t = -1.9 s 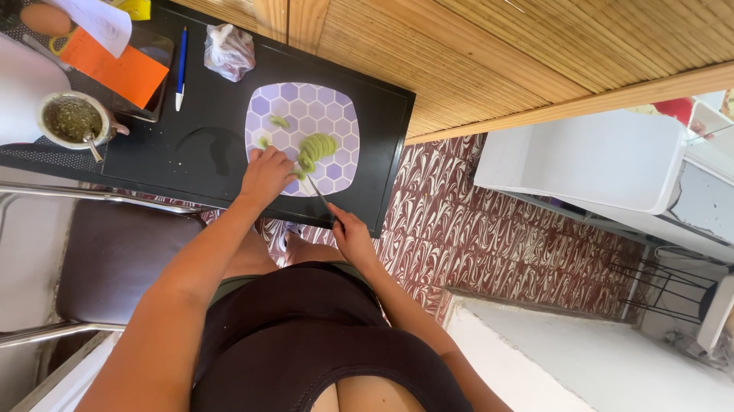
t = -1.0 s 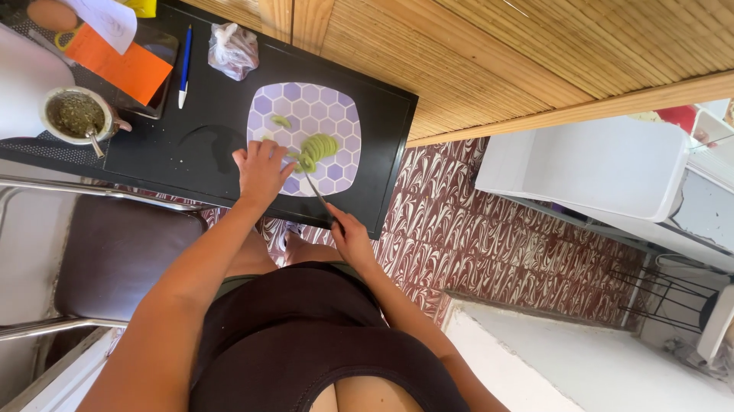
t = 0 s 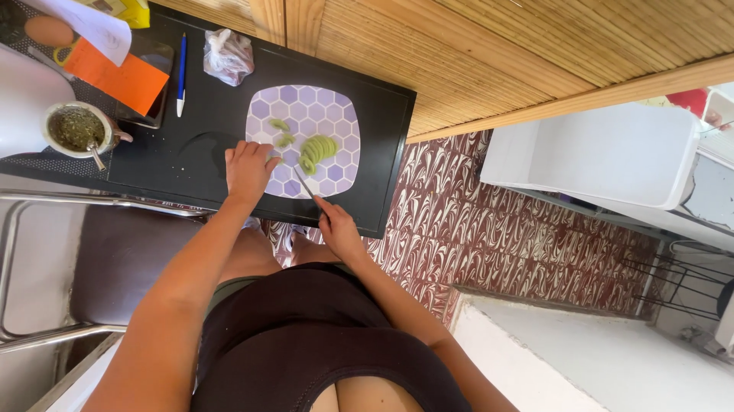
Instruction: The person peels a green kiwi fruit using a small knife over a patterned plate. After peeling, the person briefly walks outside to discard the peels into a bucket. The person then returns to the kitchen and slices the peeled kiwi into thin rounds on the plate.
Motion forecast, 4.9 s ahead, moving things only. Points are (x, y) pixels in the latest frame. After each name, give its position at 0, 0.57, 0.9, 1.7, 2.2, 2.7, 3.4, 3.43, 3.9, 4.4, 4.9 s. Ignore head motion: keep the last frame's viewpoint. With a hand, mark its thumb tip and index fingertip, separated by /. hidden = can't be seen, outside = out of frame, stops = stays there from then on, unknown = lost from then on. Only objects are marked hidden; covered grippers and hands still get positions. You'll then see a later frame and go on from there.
small knife: (312, 195) (292, 180) (291, 176) (351, 200) (326, 197) (319, 197) (311, 189) (311, 189) (310, 187) (317, 196) (311, 194)
green kiwi slice: hidden hidden hidden (309, 166) (296, 175) (294, 173) (297, 174) (297, 174) (299, 175) (296, 176) (288, 173)
left hand: (277, 159)/(271, 150) (275, 165)/(275, 161) (275, 161)/(275, 161) (304, 176)/(309, 165) (284, 182)/(285, 177) (297, 185)/(291, 161) (303, 184)/(299, 170) (303, 184)/(299, 170) (305, 184)/(301, 171) (306, 184)/(303, 177) (289, 184)/(288, 166)
right hand: (322, 218)/(314, 196) (301, 202)/(293, 179) (300, 198)/(292, 176) (359, 225)/(353, 203) (338, 221)/(329, 202) (330, 218)/(320, 199) (322, 208)/(311, 189) (322, 209)/(311, 189) (320, 206)/(310, 188) (335, 217)/(324, 201) (323, 219)/(314, 195)

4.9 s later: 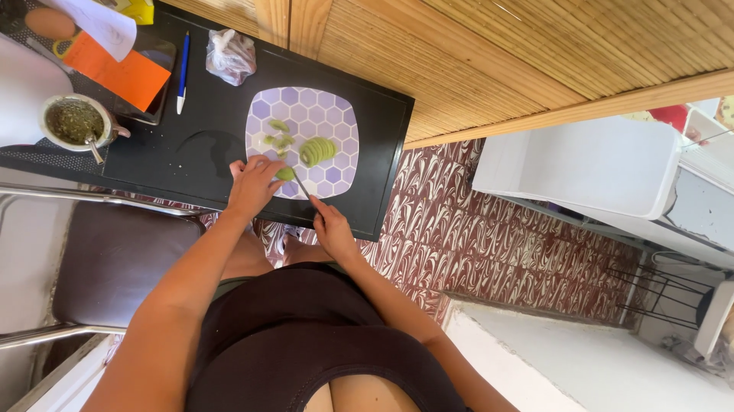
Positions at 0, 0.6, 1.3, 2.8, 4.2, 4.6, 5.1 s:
small knife: (307, 195) (301, 191) (325, 196) (344, 194) (317, 173) (330, 184) (339, 188)
green kiwi slice: hidden hidden hidden (302, 157) (305, 171) stops
left hand: (285, 184)/(285, 166) (287, 177)/(284, 170) (295, 179)/(298, 170) (300, 172)/(297, 158) (303, 178)/(309, 169) (303, 176)/(310, 168) (301, 184)/(311, 159)
right hand: (318, 219)/(310, 196) (309, 212)/(301, 190) (339, 222)/(330, 200) (352, 219)/(347, 198) (330, 189)/(316, 176) (345, 199)/(333, 187) (353, 208)/(341, 192)

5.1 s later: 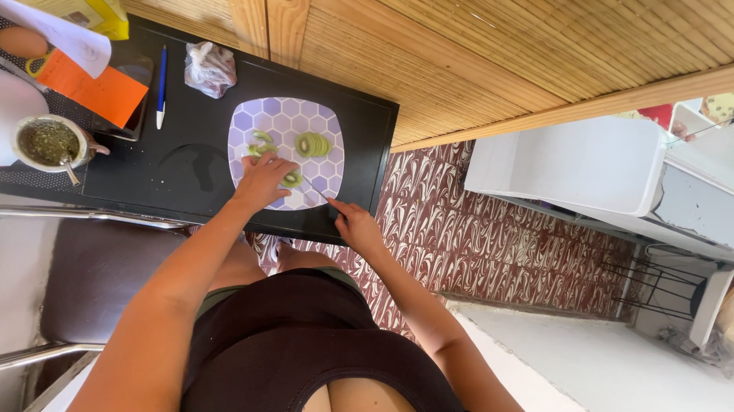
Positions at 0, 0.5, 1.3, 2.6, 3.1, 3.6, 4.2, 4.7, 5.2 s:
small knife: (325, 197) (308, 186) (307, 184) (320, 197) (321, 198) (306, 194) (302, 194) (300, 192) (321, 198)
left hand: (287, 194)/(296, 168) (291, 186)/(293, 174) (295, 185)/(297, 178) (293, 189)/(291, 172) (289, 187)/(289, 168) (293, 187)/(286, 176) (295, 184)/(288, 177) (294, 184)/(288, 180) (300, 184)/(303, 176)
right hand: (340, 217)/(327, 201) (327, 201)/(313, 189) (322, 198)/(309, 187) (329, 216)/(321, 195) (331, 220)/(323, 200) (311, 217)/(305, 195) (308, 218)/(302, 194) (304, 214)/(298, 190) (328, 223)/(323, 200)

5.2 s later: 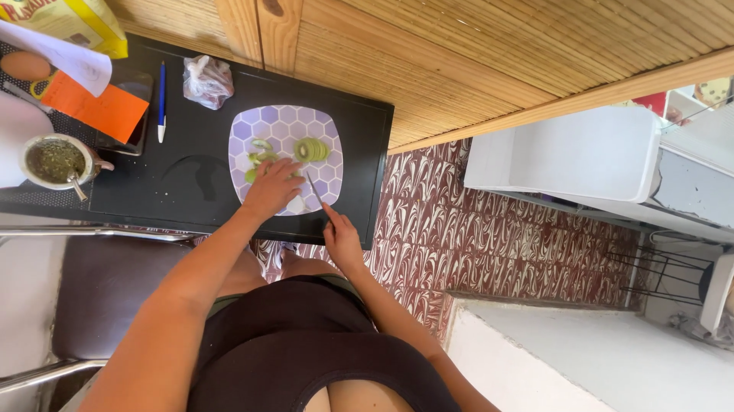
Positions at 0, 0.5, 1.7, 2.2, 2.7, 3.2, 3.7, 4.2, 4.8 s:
small knife: (320, 201) (334, 201) (330, 207) (310, 192) (308, 190) (323, 199) (317, 197) (300, 195) (313, 211)
green kiwi slice: (303, 150) (306, 149) (295, 184) stops
left hand: (299, 190)/(302, 181) (308, 172)/(309, 135) (289, 196)/(299, 178) (294, 193)/(306, 175) (293, 195)/(305, 184) (298, 194)/(304, 185) (299, 200)/(292, 172) (292, 198)/(290, 188) (291, 190)/(288, 184)
right hand: (328, 226)/(322, 203) (341, 225)/(336, 202) (338, 231)/(330, 210) (323, 209)/(310, 194) (322, 206)/(309, 191) (341, 214)/(327, 203) (331, 218)/(320, 200) (308, 219)/(301, 195) (327, 232)/(319, 216)

